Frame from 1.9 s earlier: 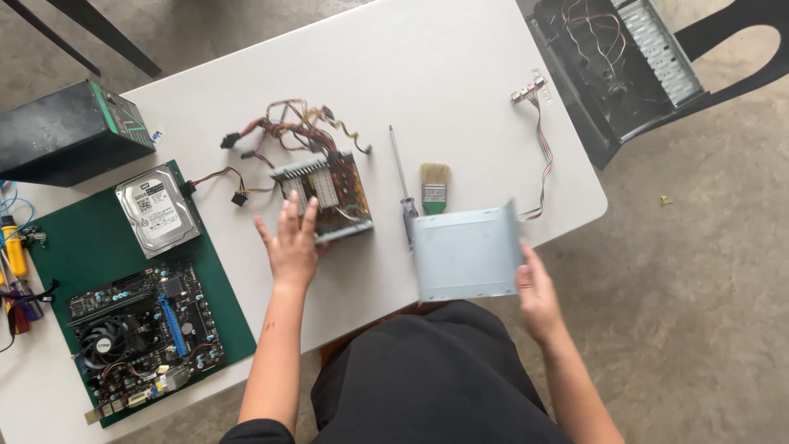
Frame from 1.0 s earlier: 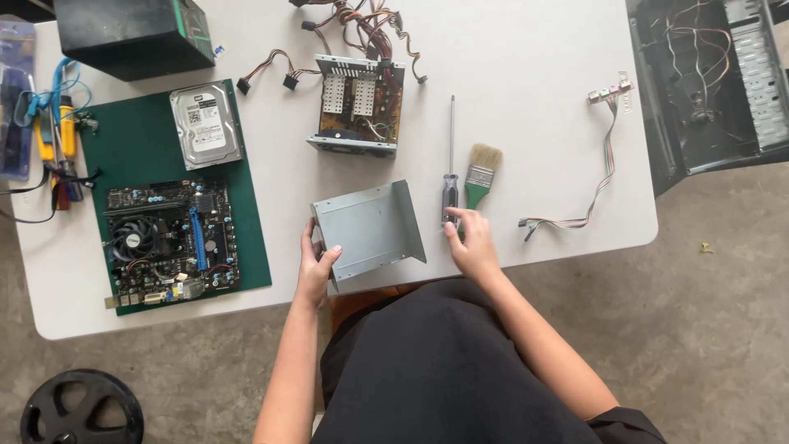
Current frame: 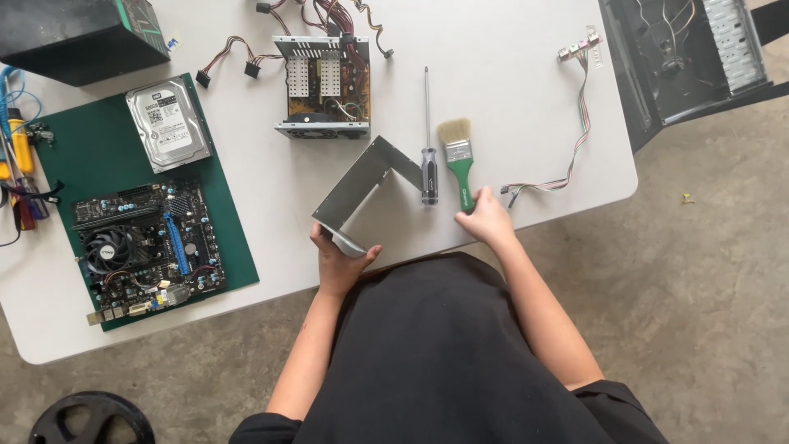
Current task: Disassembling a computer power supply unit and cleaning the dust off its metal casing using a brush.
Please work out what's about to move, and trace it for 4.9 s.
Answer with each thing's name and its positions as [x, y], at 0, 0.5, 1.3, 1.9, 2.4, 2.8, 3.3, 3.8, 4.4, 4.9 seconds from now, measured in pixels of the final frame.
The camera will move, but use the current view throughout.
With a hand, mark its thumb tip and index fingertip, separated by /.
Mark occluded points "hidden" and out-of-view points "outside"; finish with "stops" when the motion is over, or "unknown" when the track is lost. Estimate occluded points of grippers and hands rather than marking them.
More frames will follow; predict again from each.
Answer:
grey metal power supply cover: [365, 197] [373, 210] [368, 198] [371, 201] [378, 199] [375, 200] [377, 204] [377, 203] [376, 203] [379, 210]
green-handled paintbrush: [460, 164] [430, 201] [377, 226] [383, 225] [399, 212] [396, 222] [389, 226] [377, 217] [388, 223] [413, 225]
left hand: [383, 247]/[321, 214] [377, 254]/[312, 213] [369, 245]/[326, 203] [365, 246]/[328, 202] [347, 250]/[327, 198] [314, 208]/[333, 200] [319, 205]/[339, 200] [319, 205]/[340, 199] [312, 210]/[340, 200] [321, 217]/[325, 199]
right hand: [459, 216]/[476, 202] [468, 245]/[465, 220] [420, 248]/[402, 228] [419, 246]/[403, 229] [449, 236]/[421, 216] [434, 206]/[413, 212] [394, 224]/[385, 228] [382, 212]/[374, 216] [407, 207]/[389, 219] [429, 237]/[417, 226]

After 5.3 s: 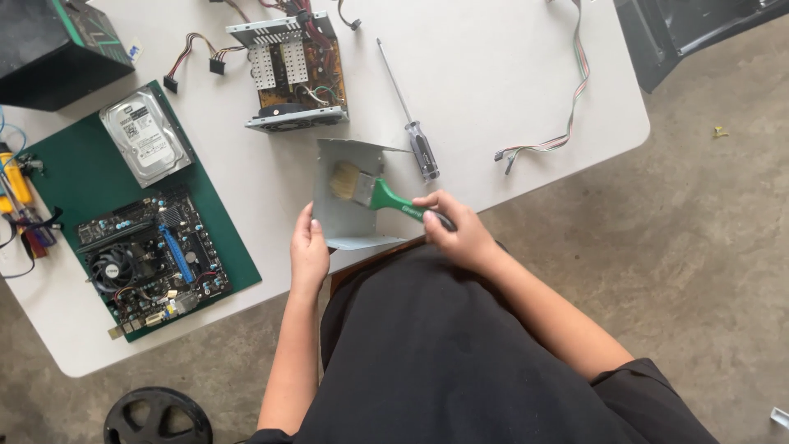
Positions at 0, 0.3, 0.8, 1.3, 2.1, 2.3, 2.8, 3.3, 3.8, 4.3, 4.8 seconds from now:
grey metal power supply cover: [350, 197] [351, 195] [344, 195] [340, 198] [344, 211] [347, 213] [349, 211] [307, 210] [299, 206] [308, 233] [309, 232]
green-handled paintbrush: [387, 197] [379, 204] [401, 180] [367, 185] [374, 215] [381, 198] [386, 222] [413, 193] [433, 190] [417, 174] [413, 176]
left hand: [309, 221]/[312, 203] [304, 221]/[308, 202] [301, 224]/[306, 205] [300, 228]/[304, 206] [298, 223]/[307, 199] [306, 218]/[313, 196] [305, 215]/[312, 194] [249, 219]/[263, 198] [253, 215]/[261, 196] [247, 233]/[265, 225] [247, 232]/[261, 226]
right hand: [427, 217]/[418, 205] [422, 212]/[410, 204] [427, 204]/[420, 189] [404, 228]/[397, 214] [405, 250]/[392, 229] [413, 235]/[399, 212] [423, 253]/[408, 232] [454, 225]/[440, 198] [502, 159]/[463, 166] [465, 137]/[442, 156] [468, 146]/[440, 159]

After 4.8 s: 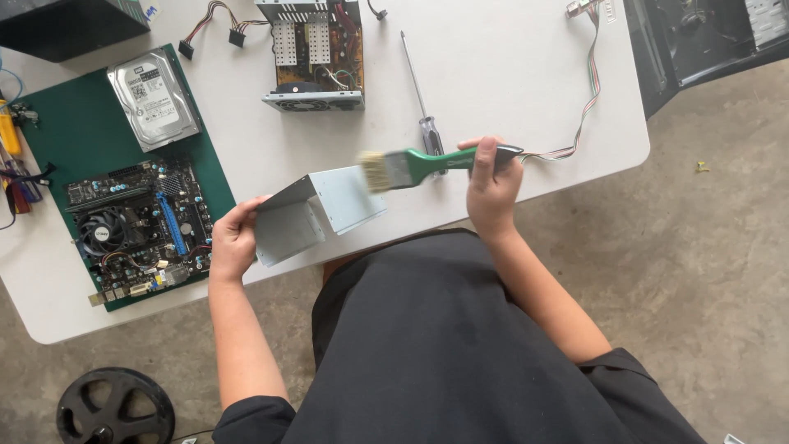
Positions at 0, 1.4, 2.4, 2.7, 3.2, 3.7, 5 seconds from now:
grey metal power supply cover: [314, 213] [309, 193] [308, 186] [339, 174] [353, 204] [342, 198] [333, 197]
green-handled paintbrush: [432, 164] [455, 170] [440, 164] [429, 167] [465, 190] [496, 207] [426, 225]
left hand: [253, 206]/[268, 201] [247, 205]/[260, 194] [304, 231]/[319, 221] [333, 235]/[348, 206] [332, 215]/[331, 213] [316, 223]/[317, 226] [311, 223]/[314, 226]
right hand: [490, 140]/[459, 151] [489, 156]/[471, 163] [504, 158]/[470, 157] [489, 165]/[460, 163] [529, 210]/[503, 196] [524, 190]/[506, 201] [411, 213]/[414, 215]

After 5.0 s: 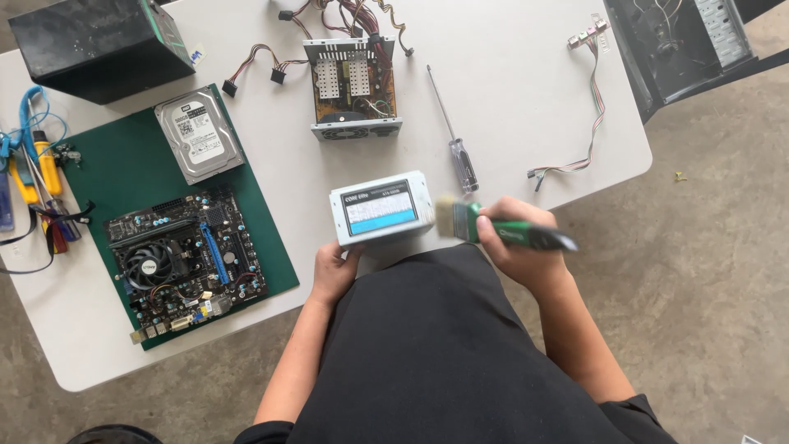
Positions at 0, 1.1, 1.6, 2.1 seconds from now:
grey metal power supply cover: [381, 215] [369, 216] [369, 197] [317, 196]
green-handled paintbrush: [493, 228] [437, 232] [379, 248] [419, 218]
left hand: [362, 241]/[364, 244] [336, 222]/[339, 222] [309, 197]/[343, 194] [261, 210]/[281, 190]
right hand: [478, 218]/[479, 221] [436, 244]/[430, 233] [381, 264]/[375, 256] [405, 222]/[411, 221]

